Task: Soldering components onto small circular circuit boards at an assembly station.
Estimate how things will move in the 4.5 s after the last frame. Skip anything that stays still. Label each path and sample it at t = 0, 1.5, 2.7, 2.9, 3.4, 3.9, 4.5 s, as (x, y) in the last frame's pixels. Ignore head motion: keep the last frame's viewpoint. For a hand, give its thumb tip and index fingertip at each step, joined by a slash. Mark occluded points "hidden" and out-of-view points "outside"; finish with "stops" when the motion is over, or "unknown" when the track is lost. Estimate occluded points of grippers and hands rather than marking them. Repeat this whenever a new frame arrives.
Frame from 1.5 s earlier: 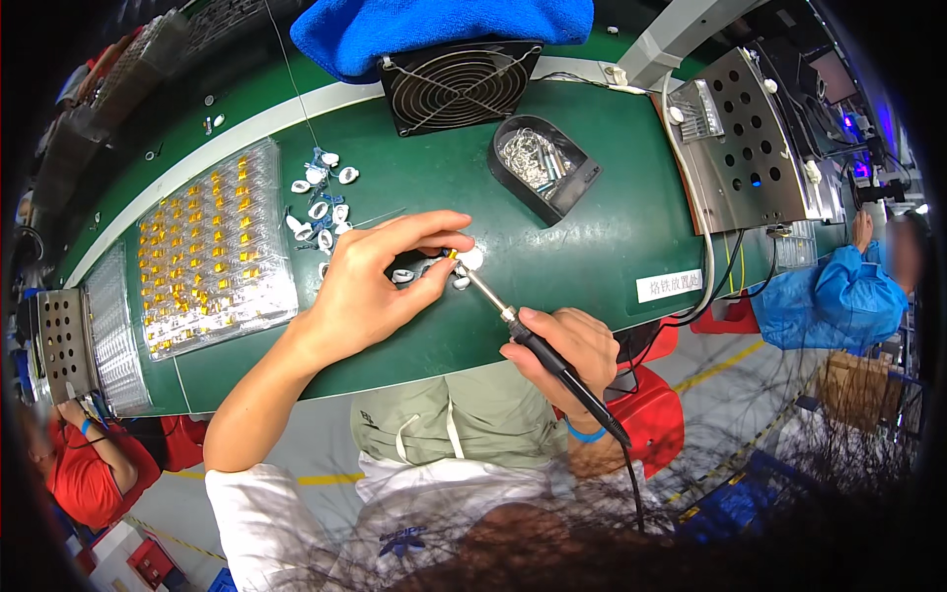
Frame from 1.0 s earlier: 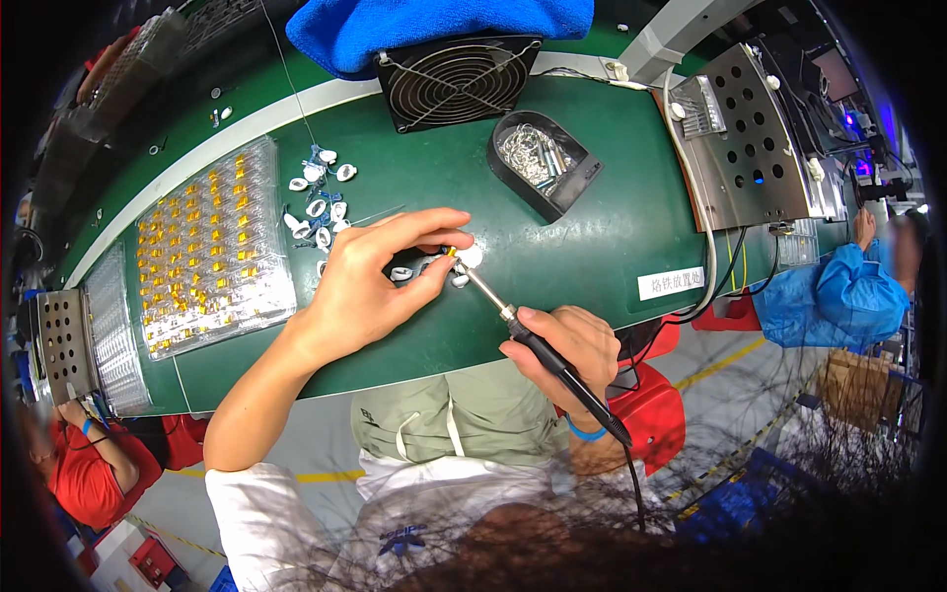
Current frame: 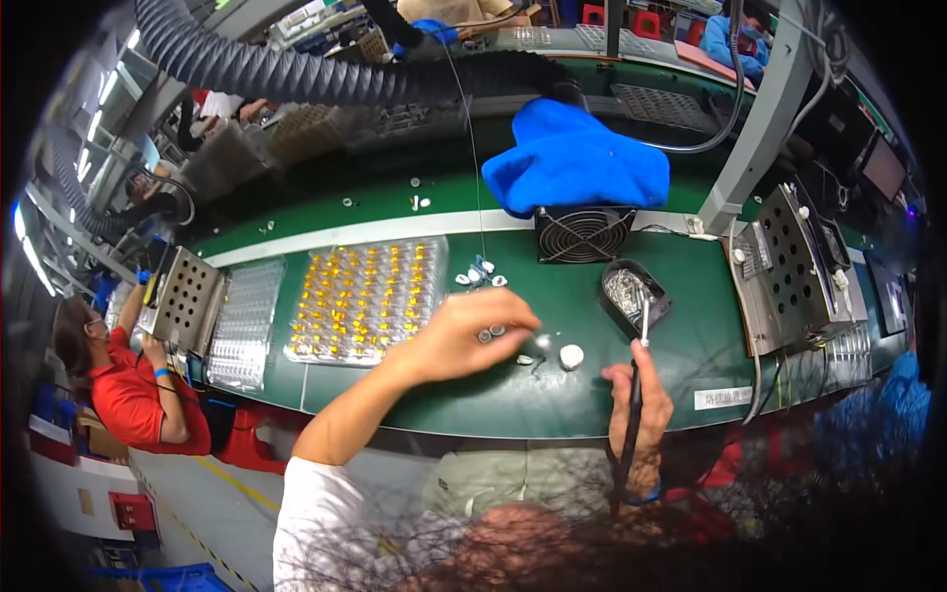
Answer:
soldering iron with black handle: (638, 382) (639, 390) (608, 384) (609, 385) (615, 387) (615, 391) (624, 432)
small yellow component: hidden hidden hidden hidden hidden (382, 284) (560, 347)
left hand: (518, 333)/(530, 319) (537, 345)/(543, 340) (401, 195)/(403, 188) (441, 225)/(443, 216) (336, 296)/(341, 283) (379, 293)/(381, 275) (549, 345)/(556, 337)
right hand: (613, 376)/(634, 341) (614, 385)/(622, 361) (580, 385)/(586, 361) (579, 387)/(587, 362) (587, 381)/(595, 361) (586, 385)/(593, 363) (593, 428)/(619, 401)

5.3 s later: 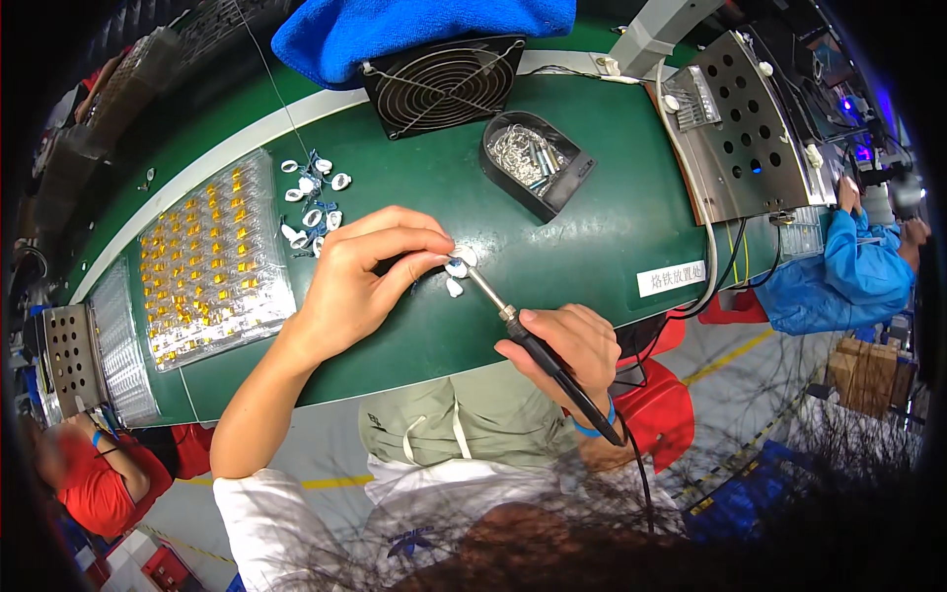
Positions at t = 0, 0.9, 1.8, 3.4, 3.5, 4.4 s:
soldering iron with black handle: (534, 348) (559, 341) (535, 344) (539, 343) (542, 342) (551, 296)
right hand: (494, 346)/(524, 316) (517, 343)/(548, 305) (497, 347)/(525, 312) (498, 347)/(527, 311) (501, 347)/(532, 310) (509, 298)/(530, 251)

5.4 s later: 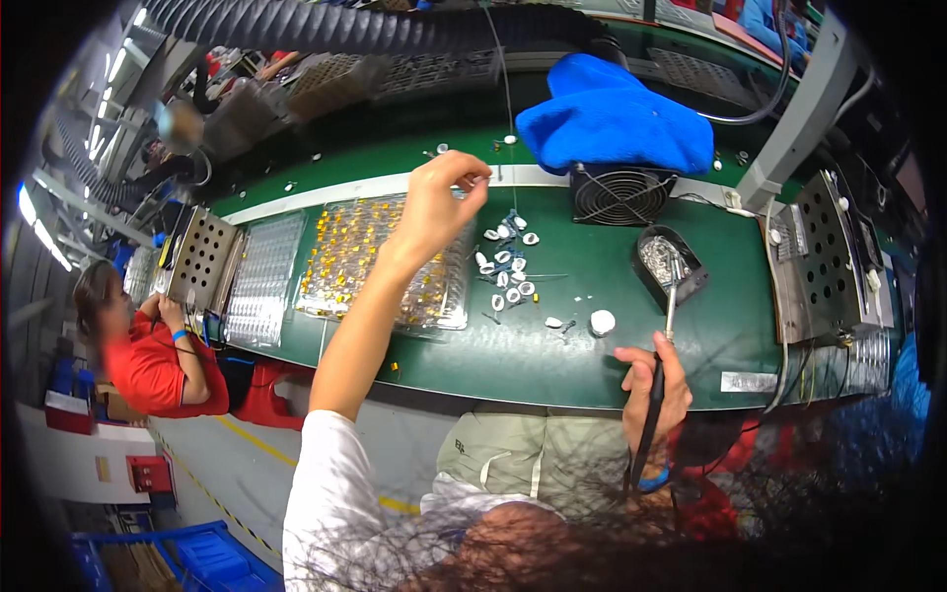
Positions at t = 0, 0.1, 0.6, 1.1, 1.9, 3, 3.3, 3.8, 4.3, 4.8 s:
soldering iron with black handle: (660, 370) (660, 370) (646, 369) (631, 359) (657, 360) (637, 415) (630, 410) (629, 410) (659, 400) (627, 350)
small round white circuit board: (485, 176) (486, 175) (603, 318) stops
left hand: (483, 181)/(488, 171) (485, 177)/(488, 166) (578, 329)/(584, 321) (430, 319)/(433, 309) (574, 351)/(593, 344) (581, 320)/(595, 318) (580, 321)/(596, 316) (584, 324)/(600, 317) (582, 322)/(597, 317) (580, 327)/(593, 319)
right hand: (629, 361)/(650, 333) (631, 361)/(651, 333) (615, 356)/(626, 342) (604, 356)/(608, 336) (598, 367)/(633, 332) (612, 399)/(639, 377) (604, 399)/(630, 381) (604, 400)/(630, 382) (618, 389)/(644, 363) (597, 336)/(619, 302)

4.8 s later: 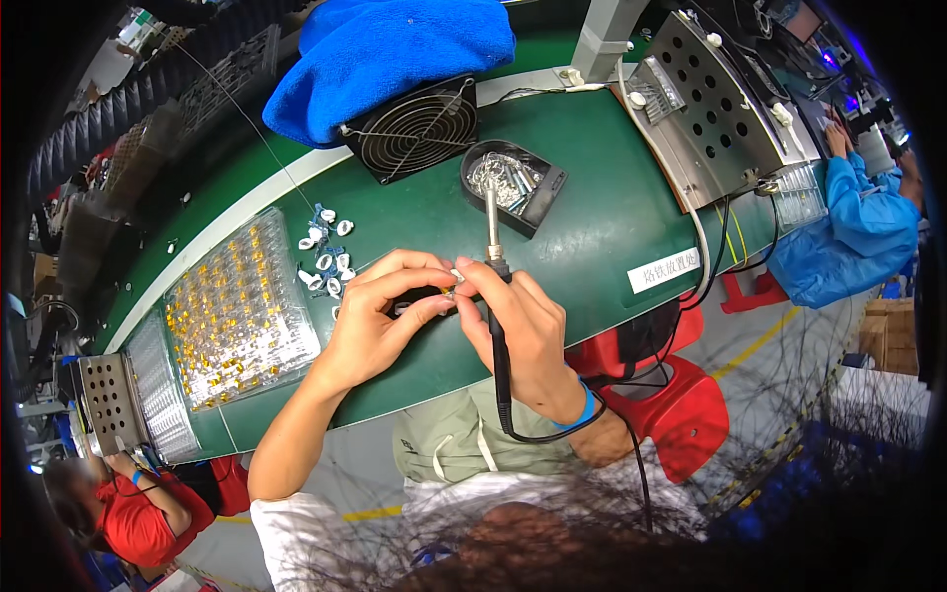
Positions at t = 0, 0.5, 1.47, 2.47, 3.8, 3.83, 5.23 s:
soldering iron with black handle: (497, 303) (549, 365) (531, 362) (522, 315) (538, 311) (535, 312) (521, 310)
small round white circuit board: (456, 278) (459, 286) (459, 286) (215, 172) (239, 170) stops
small round white circuit board: hidden hidden hidden hidden (396, 289) (430, 305) (455, 283)
small yellow component: (447, 290) (441, 277) hidden hidden (242, 152) stops
right hand: (460, 298)/(458, 258) (510, 363)/(526, 319) (503, 359)/(514, 327) (492, 310)/(498, 269) (508, 310)/(496, 286) (507, 309)/(494, 288) (484, 309)/(478, 293)

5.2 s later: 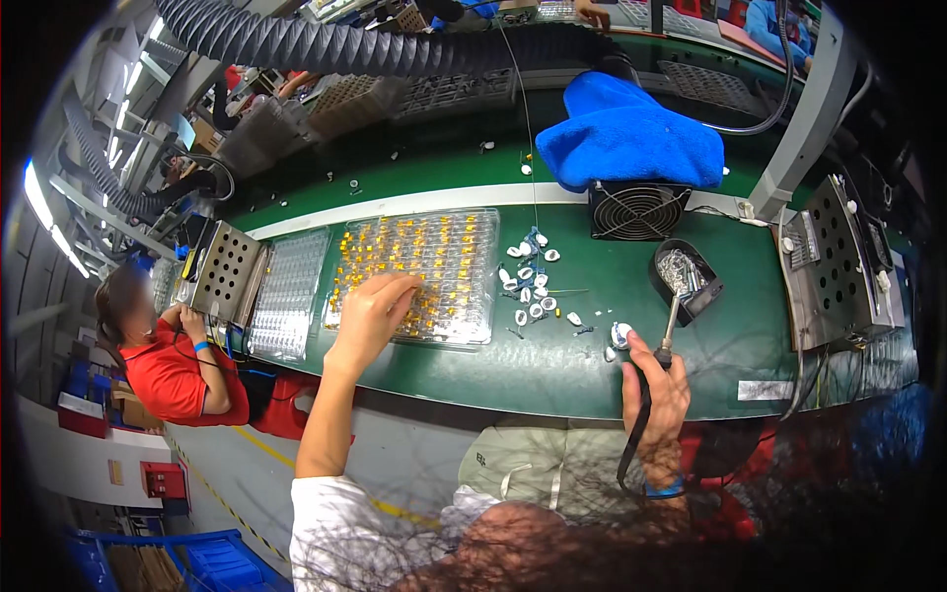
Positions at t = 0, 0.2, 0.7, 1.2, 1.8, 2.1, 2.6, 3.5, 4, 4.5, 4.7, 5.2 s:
soldering iron with black handle: (656, 377) (654, 374) (670, 385) (667, 426) (651, 421) (654, 421) (667, 426) (656, 424) (655, 423) (666, 421) (700, 392) (664, 376)
small round white circuit board: (621, 334) (620, 334) (625, 334) (625, 334) (625, 334) (625, 334) (625, 334) (625, 334) (625, 334) (625, 334) (625, 335) (567, 230)
small yellow component: hidden hidden (578, 288) (615, 326) (616, 333) (617, 333) (618, 334) (615, 336) (615, 335) (616, 335) (596, 301) (544, 225)
left hand: (409, 293)/(415, 281) (409, 283)/(415, 273) (561, 292)/(573, 280) (602, 326)/(613, 319) (605, 333)/(618, 326) unknown
right hand: (627, 367)/(633, 350) (626, 367)/(633, 351) (632, 376)/(653, 355) (639, 415)/(667, 388) (628, 411)/(653, 391) (629, 414)/(658, 393) (639, 416)/(668, 397) (629, 417)/(659, 395) (629, 415)/(655, 394) (638, 414)/(670, 393) (671, 376)/(699, 343) (642, 367)/(659, 336)

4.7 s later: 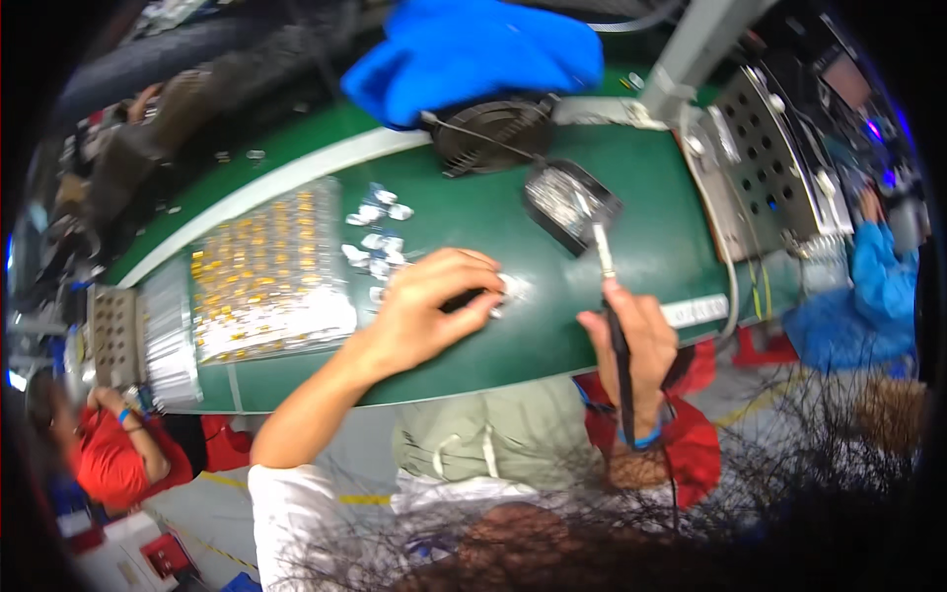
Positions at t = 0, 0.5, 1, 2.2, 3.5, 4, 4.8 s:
soldering iron with black handle: (616, 333) (567, 323) (584, 329) (560, 324) (568, 325) (568, 327) (589, 363)
small round white circuit board: (505, 289) (412, 179) (351, 113) hidden hidden hidden hidden
small round white circuit board: hidden hidden (257, 113) (502, 288) stops
small yellow component: (464, 253) (387, 179) (330, 127) hidden hidden hidden hidden
small yellow component: hidden hidden hidden hidden hidden (228, 220) (471, 253)
left hand: (489, 299)/(494, 285) (292, 140)/(287, 132) (266, 145)/(265, 138) (239, 234)/(244, 213) (217, 238)/(219, 217) (228, 225)/(228, 208) (469, 267)/(475, 235)
right hand: (576, 318)/(602, 278) (539, 316)/(548, 281) (546, 315)/(568, 281) (522, 320)/(527, 311) (528, 321)/(535, 315) (528, 321)/(537, 315) (546, 380)/(580, 320)

